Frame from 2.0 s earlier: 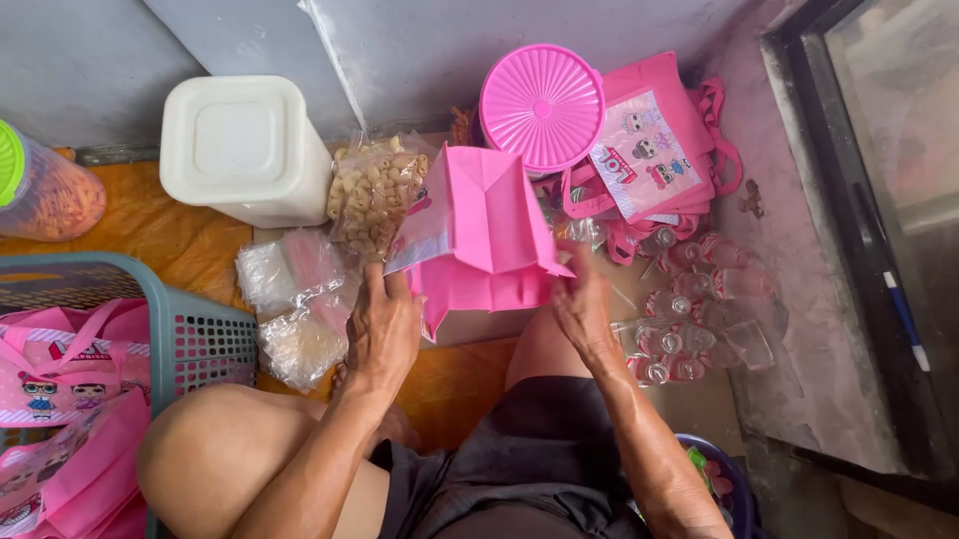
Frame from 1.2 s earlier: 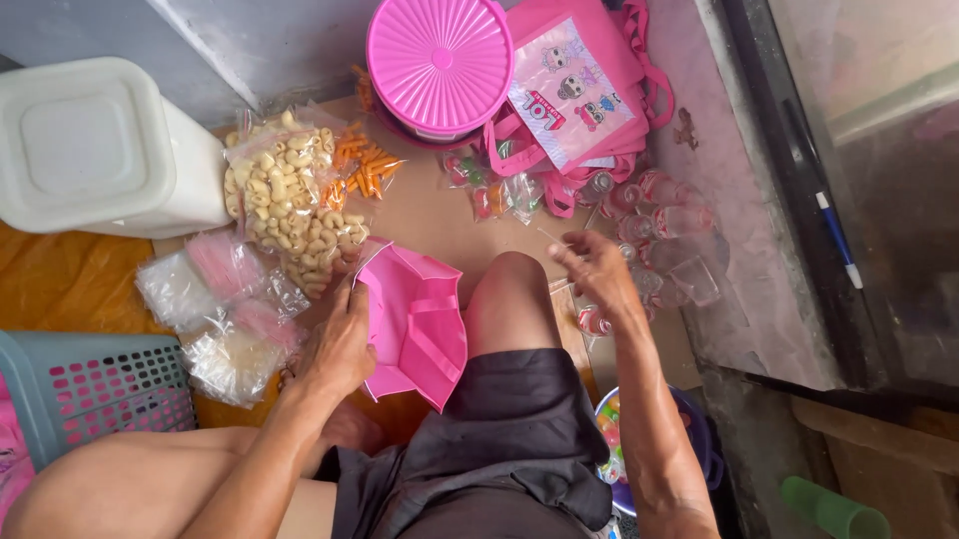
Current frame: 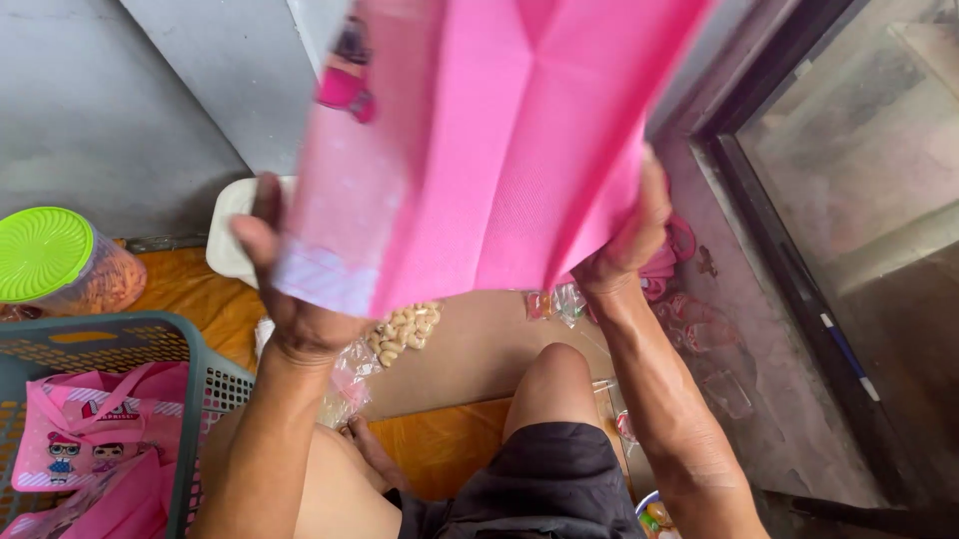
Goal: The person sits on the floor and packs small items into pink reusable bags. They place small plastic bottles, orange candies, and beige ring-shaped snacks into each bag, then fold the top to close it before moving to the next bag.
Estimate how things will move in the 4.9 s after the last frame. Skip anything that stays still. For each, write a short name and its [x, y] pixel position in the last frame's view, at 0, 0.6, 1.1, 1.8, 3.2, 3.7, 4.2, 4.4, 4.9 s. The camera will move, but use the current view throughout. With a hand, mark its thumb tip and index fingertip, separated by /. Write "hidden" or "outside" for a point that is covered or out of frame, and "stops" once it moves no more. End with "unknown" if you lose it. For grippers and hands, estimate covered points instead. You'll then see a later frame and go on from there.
pink printed tote bag: [479, 150] [473, 328] [473, 293] [462, 357] [465, 384] [456, 358] [454, 367] [452, 364] [443, 371]
clear packet of jelly cups: [538, 304] [538, 304] [538, 304] [538, 304] [538, 304] [547, 299] [458, 336] hidden hidden
left hand: [350, 250]/[293, 222] [423, 346]/[428, 323] [370, 307]/[400, 284] [416, 383]/[415, 370] [431, 389]/[429, 346] [427, 383]/[428, 345] [427, 384]/[422, 351] [422, 391]/[420, 350] [423, 379]/[419, 339]
right hand: [586, 222]/[681, 135] [535, 327]/[514, 313] [582, 260]/[566, 271] [508, 358]/[516, 352] [462, 367]/[469, 365] [540, 312]/[533, 293] [466, 348]/[452, 333] [423, 295]/[427, 292] [371, 274]/[377, 276]

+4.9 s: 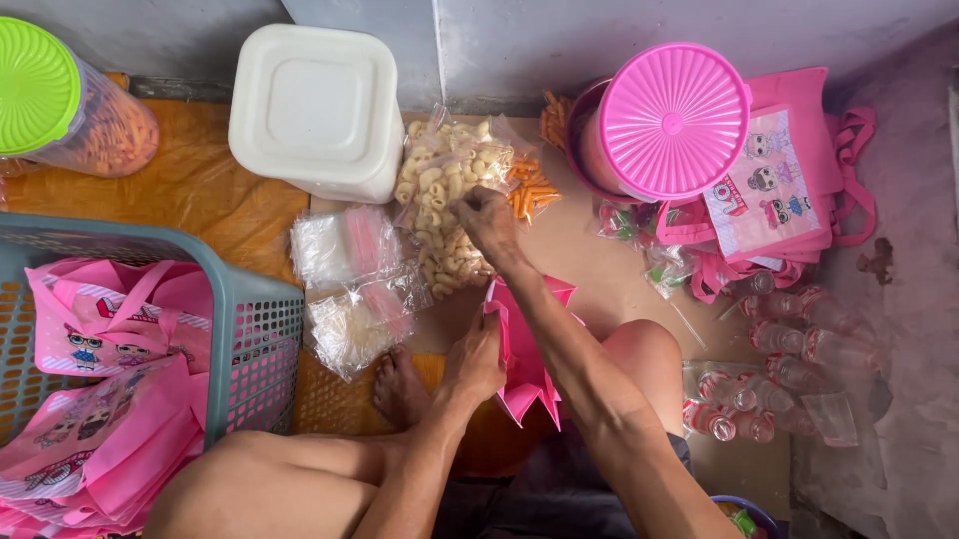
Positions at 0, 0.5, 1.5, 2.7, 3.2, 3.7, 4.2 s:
pink printed tote bag: [524, 356] [531, 340] [542, 340] [532, 337] [533, 342] [533, 344] [509, 354]
packet of beige ring snacks: [457, 183] [538, 344] [534, 337] hidden hidden hidden hidden
packet of orange stick snacks: [529, 189] [529, 189] [579, 265] hidden hidden hidden hidden
left hand: [498, 362]/[498, 308] [483, 363]/[486, 305] [539, 405]/[492, 302] [516, 349]/[503, 336] [523, 350]/[510, 336] [525, 352]/[515, 343] [483, 347]/[483, 324]
right hand: [446, 205]/[451, 207] [553, 352]/[564, 347] [581, 271]/[597, 283] [543, 359]/[540, 351] [537, 364]/[534, 356] [568, 356]/[560, 342] [601, 338]/[603, 333]

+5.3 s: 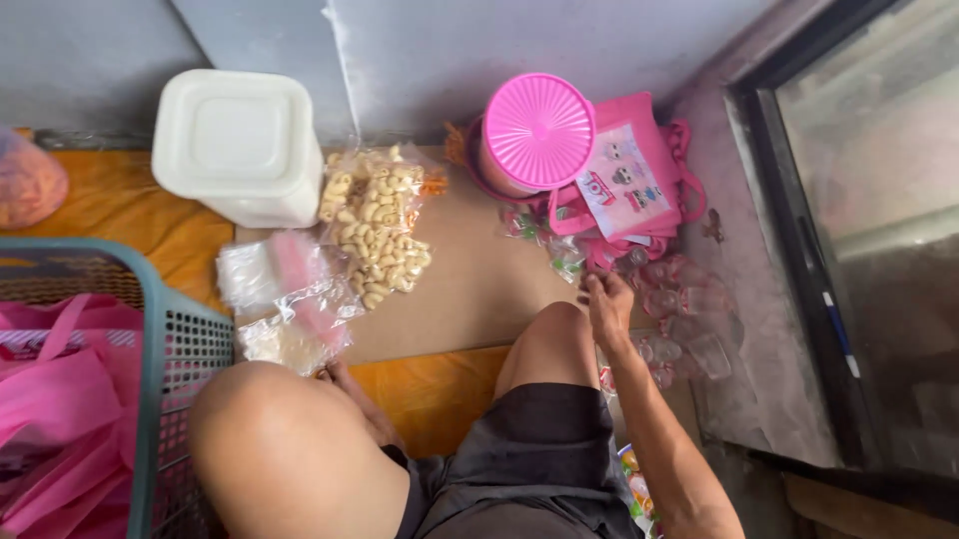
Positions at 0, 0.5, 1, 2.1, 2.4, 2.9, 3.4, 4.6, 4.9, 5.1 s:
pink printed tote bag: [623, 180] [621, 168] [635, 154] [463, 336] [450, 325] [478, 228] [517, 282] [470, 329] [478, 313] [481, 308]
right hand: [588, 274]/[585, 270] [590, 211]/[597, 208] [649, 190]/[641, 192] [464, 329]/[467, 337] [457, 339]/[459, 340] [565, 268]/[564, 266] [560, 278]/[559, 259] [524, 313]/[524, 325] [514, 311]/[519, 332] [514, 299]/[514, 316]

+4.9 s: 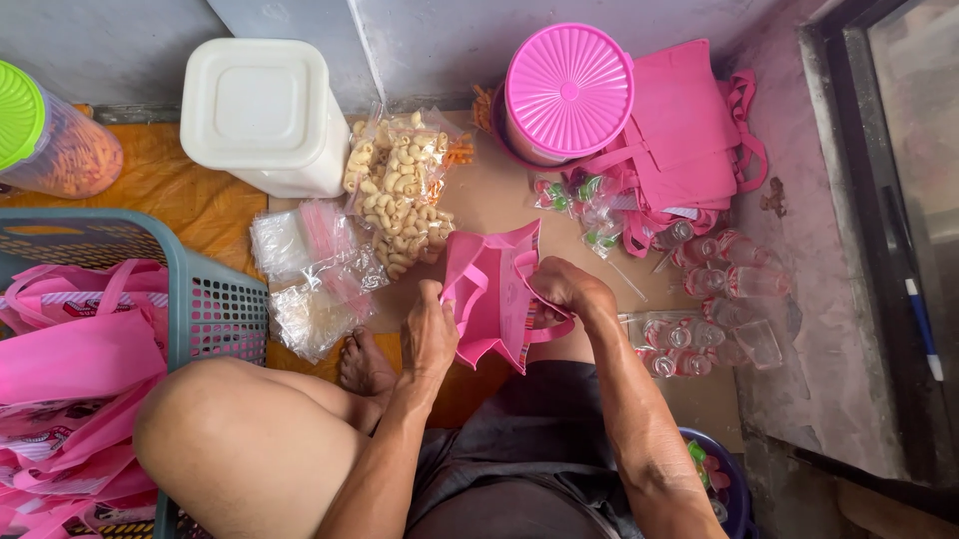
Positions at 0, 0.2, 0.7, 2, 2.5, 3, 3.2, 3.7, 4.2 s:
pink printed tote bag: [490, 295] [495, 289] [479, 296] [472, 303] [477, 305] [494, 301] [482, 296] [474, 297] [474, 299]
small clear plastic drink cup: [665, 332] [665, 332] [665, 332] [612, 271] [478, 278] [480, 263] [483, 262] [480, 264] hidden
clear packet of jelly cups: [601, 234] [601, 234] [601, 234] [601, 234] [601, 234] [601, 234] [600, 229] [597, 243] [582, 238]
left hand: [447, 303]/[439, 293] [457, 308]/[453, 301] [453, 309]/[452, 277] [443, 306]/[442, 274] [433, 315]/[428, 271] [446, 308]/[436, 269] [451, 311]/[438, 270] stops
right hand: [528, 294]/[533, 316] [531, 281]/[531, 298] [513, 280]/[516, 270] [608, 289]/[621, 272] [473, 283]/[474, 272] [537, 280]/[536, 269] [581, 232]/[584, 221] [576, 269]/[611, 242] [574, 262]/[605, 228]

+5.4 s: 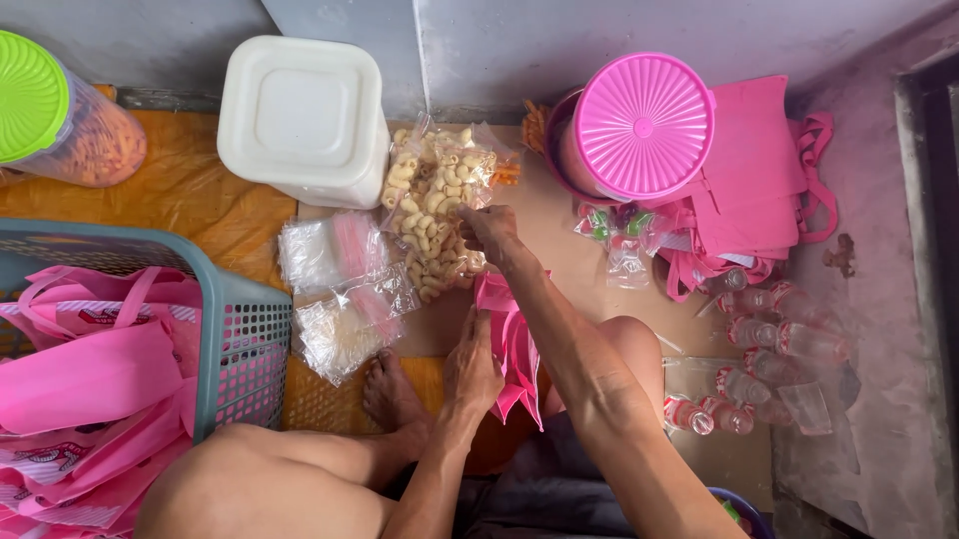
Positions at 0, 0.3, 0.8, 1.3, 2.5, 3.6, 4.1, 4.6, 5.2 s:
pink printed tote bag: [509, 347] [504, 344] [522, 333] [511, 339] [520, 353] [520, 342] [513, 337] [426, 394] [105, 414]
packet of beige ring snacks: [447, 195] [453, 233] [519, 348] [501, 337] hidden hidden hidden hidden hidden
packet of orange stick snacks: [503, 171] [503, 171] [503, 171] [503, 174] [516, 353] hidden hidden hidden hidden
left hand: [493, 361]/[486, 306] [486, 353]/[474, 300] [477, 352]/[473, 289] [484, 350]/[483, 316] [490, 351]/[486, 323] [508, 351]/[498, 336] [517, 346]/[511, 350] [358, 347]/[364, 383] [88, 397]/[80, 419]
right hand: [462, 206]/[470, 217] [488, 245]/[487, 249] [552, 358]/[563, 359] [504, 177]/[512, 172] [550, 355]/[562, 349] [525, 364]/[517, 352] [531, 359]/[523, 350] [552, 353]/[567, 339] [552, 347]/[553, 349]

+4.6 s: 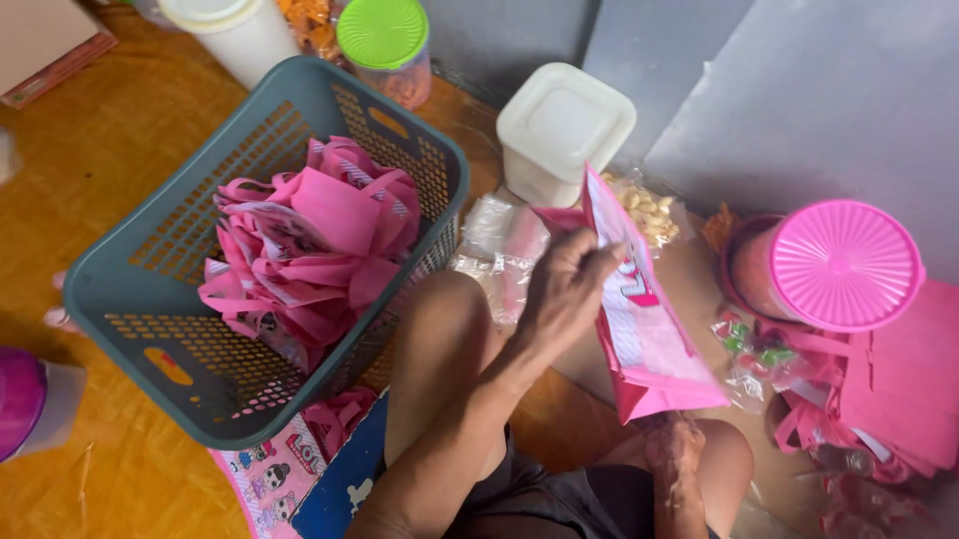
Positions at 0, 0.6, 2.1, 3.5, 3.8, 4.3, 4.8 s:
pink printed tote bag: [641, 307] [387, 224] hidden hidden hidden hidden hidden
pink tote bag: [904, 362] [904, 362] [854, 442] [644, 404] [649, 390] [647, 381] [644, 342]
left hand: [616, 252]/[602, 278] [387, 208]/[375, 218] [644, 349]/[648, 336] [663, 398]/[637, 370] [614, 327]/[653, 373] [638, 386]/[640, 389] [594, 341]/[600, 337]
right hand: [653, 402]/[671, 400] [657, 396]/[655, 400] [921, 459]/[930, 463] [655, 396]/[646, 395] [665, 395]/[655, 402] [651, 391]/[646, 402] [712, 386]/[703, 383]

